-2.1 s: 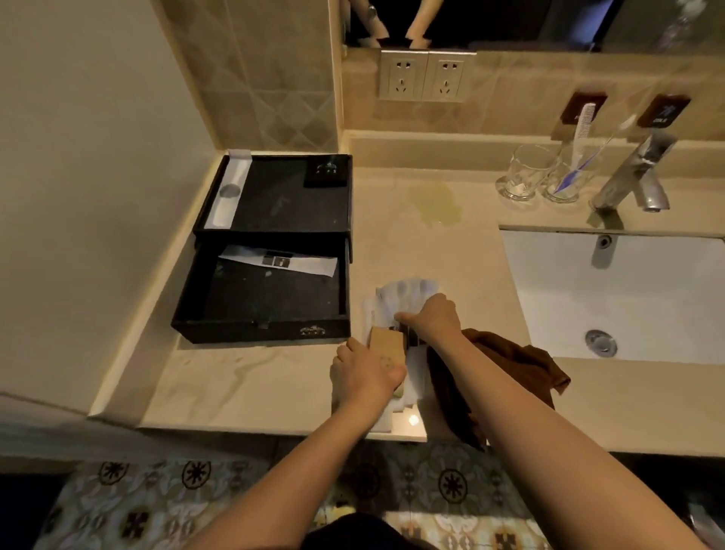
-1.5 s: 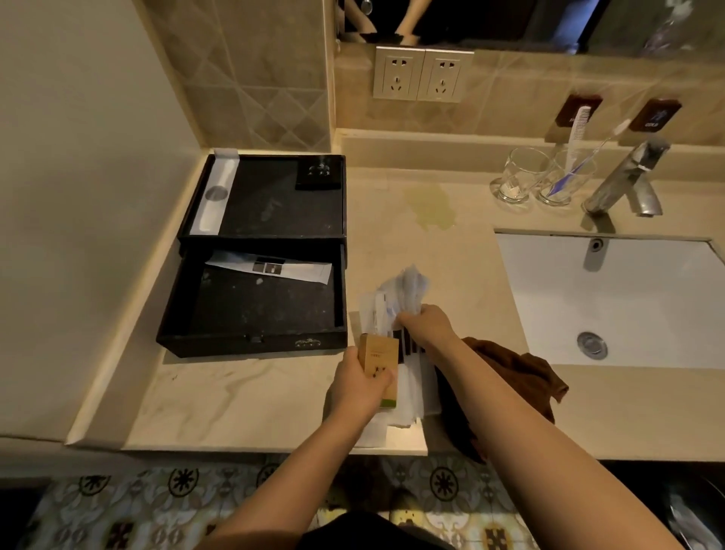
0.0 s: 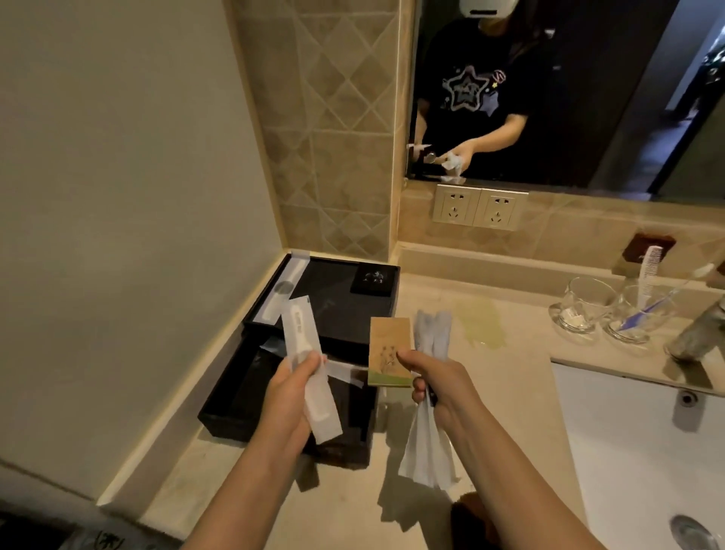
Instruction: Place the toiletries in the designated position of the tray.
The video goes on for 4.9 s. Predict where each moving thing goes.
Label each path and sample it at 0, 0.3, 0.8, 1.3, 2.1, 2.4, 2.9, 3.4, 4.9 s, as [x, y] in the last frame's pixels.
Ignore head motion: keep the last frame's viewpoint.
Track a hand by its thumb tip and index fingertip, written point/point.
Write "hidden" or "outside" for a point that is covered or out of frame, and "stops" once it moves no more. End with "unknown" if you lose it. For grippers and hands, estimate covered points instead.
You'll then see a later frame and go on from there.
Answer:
small tan cardboard box: [390, 352] [373, 305] [365, 318] stops
white wrapped comb packet: [310, 369] [276, 317] [284, 308] [291, 312] [321, 290] [322, 298] [325, 296] [324, 284] [315, 295]
wrapped toothbrush packet with black label: [429, 391] [407, 330] [396, 329] [383, 296] [420, 345] [425, 364] [420, 368] [419, 357] [252, 366]
left hand: [320, 353]/[320, 346] [285, 304]/[285, 294] [291, 296]/[294, 289] [299, 304]/[303, 297] [325, 284]/[329, 280] [326, 290]/[324, 281] [329, 295]/[333, 278] [328, 275]/[332, 263] [272, 347]/[274, 337]
right hand: [398, 354]/[399, 361] [381, 307]/[387, 315] [370, 314]/[386, 320] [366, 302]/[377, 301] [399, 318]/[407, 335] [408, 337]/[413, 356] [402, 342]/[408, 359] [408, 325]/[409, 338] [347, 341]/[342, 342]

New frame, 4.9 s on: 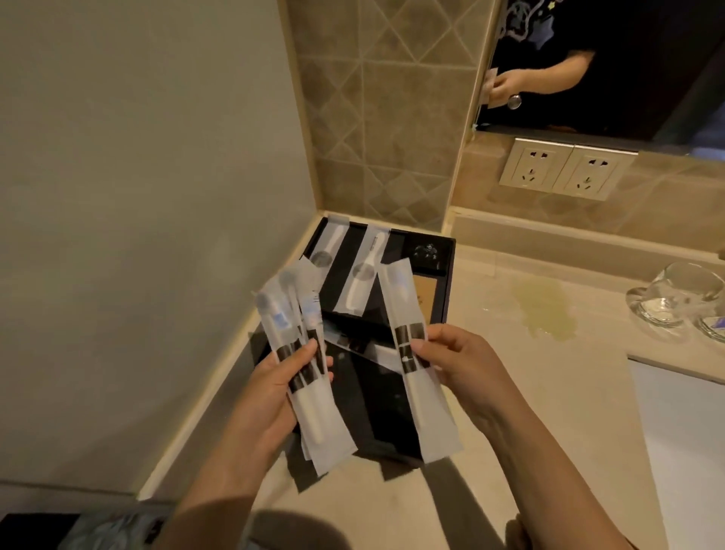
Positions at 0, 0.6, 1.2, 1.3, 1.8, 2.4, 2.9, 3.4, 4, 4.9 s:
wrapped toothbrush packet with black label: [413, 352] [341, 421] [343, 391] [358, 388] [334, 355] [342, 362] [345, 356] [345, 350] [344, 346] [338, 349]
wrapped toothbrush packet with black label: [298, 369] [273, 394] [263, 403] [267, 403] [238, 425] [243, 437] [241, 444] [242, 441] [248, 438] [289, 414]
left hand: [320, 345]/[321, 331] [300, 375]/[302, 361] [279, 369]/[275, 354] [284, 375]/[283, 362] [259, 402]/[267, 387] [269, 415]/[273, 408] [266, 422]/[268, 415] [267, 421]/[271, 413] [269, 418]/[277, 408] [298, 387]/[296, 364]
right hand: [409, 343]/[404, 345] [345, 400]/[333, 411] [404, 422]/[402, 412] [427, 411]/[417, 412] [383, 367]/[378, 371] [364, 379]/[369, 352] [381, 374]/[369, 337] [377, 364]/[371, 346] [371, 358]/[370, 349] [344, 394]/[341, 402]

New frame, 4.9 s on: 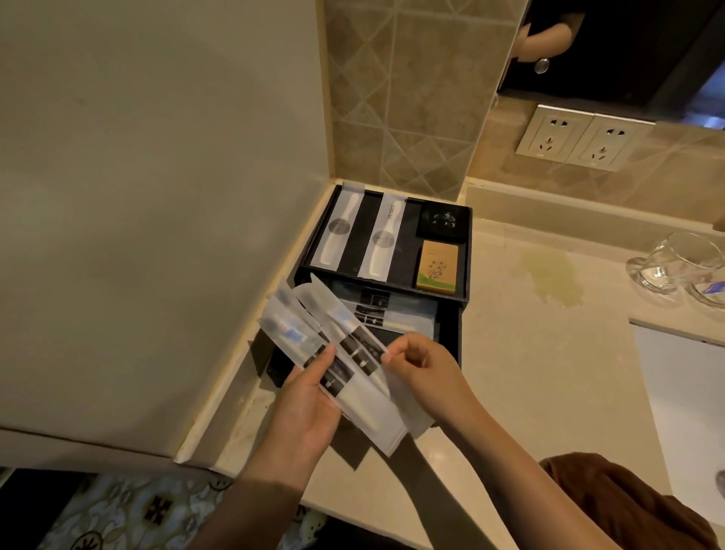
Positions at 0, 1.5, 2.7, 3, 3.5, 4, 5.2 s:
wrapped toothbrush packet with black label: [362, 349] [390, 338] [362, 333] stops
wrapped toothbrush packet with black label: hidden hidden hidden hidden [327, 342] [369, 330] [376, 354]
wrapped toothbrush packet with black label: [330, 373] [289, 413] [300, 414] [303, 411] [321, 367] [324, 366] [288, 405]
left hand: [338, 347]/[333, 325] [291, 374]/[300, 363] [303, 375]/[307, 365] [305, 373]/[312, 363] [316, 337]/[330, 317] [324, 335]/[328, 317] [272, 367]/[288, 353]
right hand: [383, 353]/[380, 362] [442, 332]/[439, 338] [364, 342]/[362, 330] [364, 336]/[361, 324] [338, 357]/[337, 370] [389, 328]/[375, 340] [413, 344]/[412, 358]

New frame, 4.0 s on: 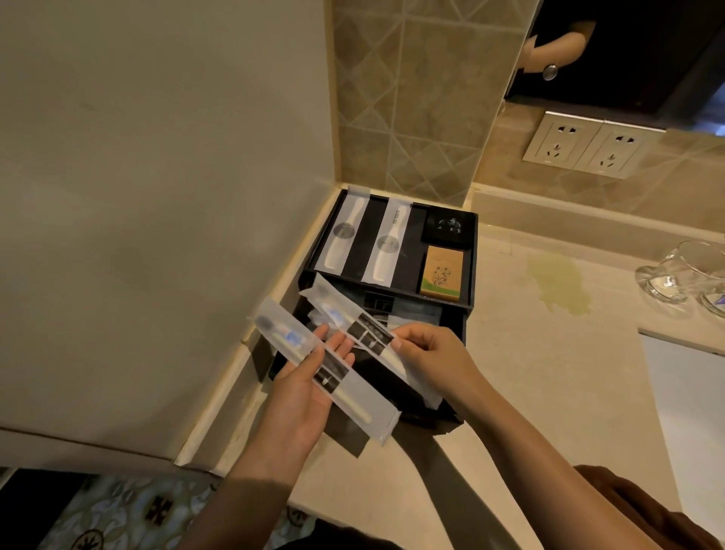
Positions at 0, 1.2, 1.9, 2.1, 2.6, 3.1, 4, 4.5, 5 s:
wrapped toothbrush packet with black label: [372, 336] [378, 359] [367, 363] [359, 361] [358, 350] [358, 351] [359, 358] stops
wrapped toothbrush packet with black label: [326, 371] [288, 414] [288, 418] [290, 418] [289, 413] [294, 412] [316, 382] [371, 355] [360, 383]
left hand: [327, 340]/[331, 322] [274, 371]/[291, 357] [280, 375]/[292, 361] [280, 375]/[293, 363] [278, 373]/[290, 360] [285, 372]/[298, 360] [298, 348]/[317, 329] [301, 343]/[299, 331] [273, 359]/[274, 343]
right hand: [392, 334]/[378, 346] [416, 351]/[415, 364] [402, 356]/[406, 347] [364, 372]/[363, 353] [366, 358]/[359, 346] [362, 351]/[365, 331] [328, 375]/[335, 381] [395, 348]/[396, 366] [378, 378]/[382, 389]

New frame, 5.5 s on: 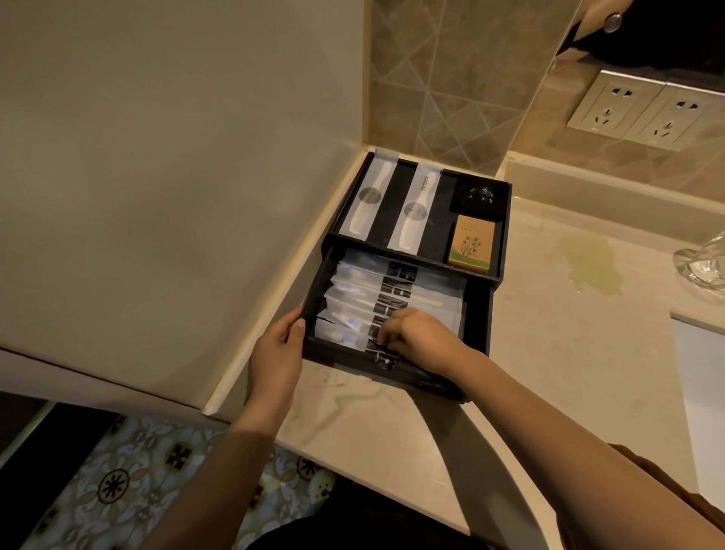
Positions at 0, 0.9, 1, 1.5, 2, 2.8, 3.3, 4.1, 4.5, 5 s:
wrapped toothbrush packet with black label: [378, 324] [365, 319] [365, 319] hidden hidden [378, 322] [378, 322] [378, 322] [378, 322] hidden
black tray drawer: [397, 324] [397, 324] [397, 324] [397, 324] [397, 324] [397, 324] [397, 324] [397, 324] [394, 310] [400, 283]
left hand: [298, 318]/[299, 303] [299, 318]/[301, 303] [298, 318]/[300, 303] [298, 317]/[299, 302] [298, 317]/[300, 302] [350, 258]/[353, 229] [402, 243]/[405, 214] [398, 251]/[404, 215] stops
right hand: [391, 342]/[379, 337] [363, 329]/[345, 312] [361, 328]/[344, 310] [345, 329]/[326, 301] [346, 315]/[330, 296] [391, 326]/[394, 326] [393, 386]/[408, 382] [393, 348]/[410, 358] [398, 340]/[415, 347] [405, 299]/[420, 297]

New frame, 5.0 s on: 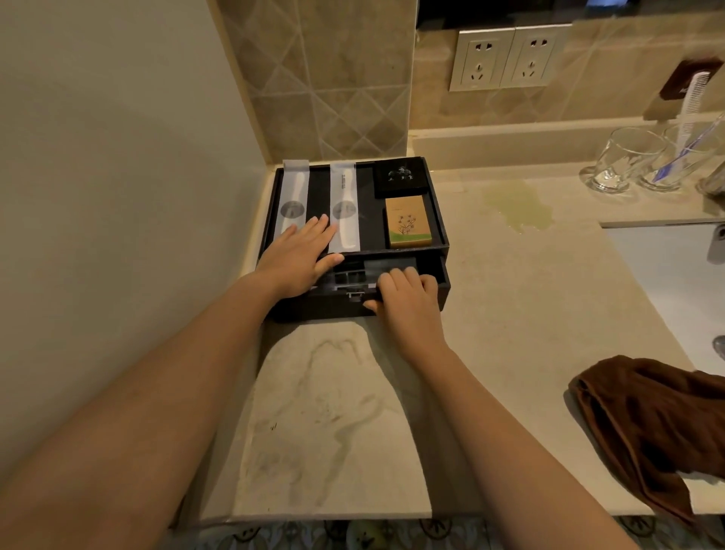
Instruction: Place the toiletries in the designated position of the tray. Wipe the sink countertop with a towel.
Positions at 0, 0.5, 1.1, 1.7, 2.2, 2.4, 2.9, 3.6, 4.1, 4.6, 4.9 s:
black tray drawer: [356, 286] [355, 276] [362, 270] [351, 277] stops
brown towel: [650, 424] [650, 424] [650, 424] [638, 409] [628, 407] [628, 408] [694, 342] [675, 253] [650, 235] [556, 271] [541, 267]
left hand: [339, 253]/[335, 217] [341, 253]/[335, 218] [340, 254]/[332, 220] [476, 399]/[461, 350] [475, 410]/[460, 357] [479, 407]/[461, 353] [578, 308]/[566, 278] [675, 172]/[706, 163] [526, 206]/[516, 196] [479, 245]/[454, 224] [477, 270]/[455, 257]
right hand: [367, 300]/[381, 292] [370, 293]/[386, 288] [406, 288]/[406, 276] [639, 389]/[652, 365] [651, 427]/[675, 386] [667, 408]/[667, 386] outside outside [702, 160]/[689, 174] [562, 274]/[545, 257] [531, 264]/[518, 240]

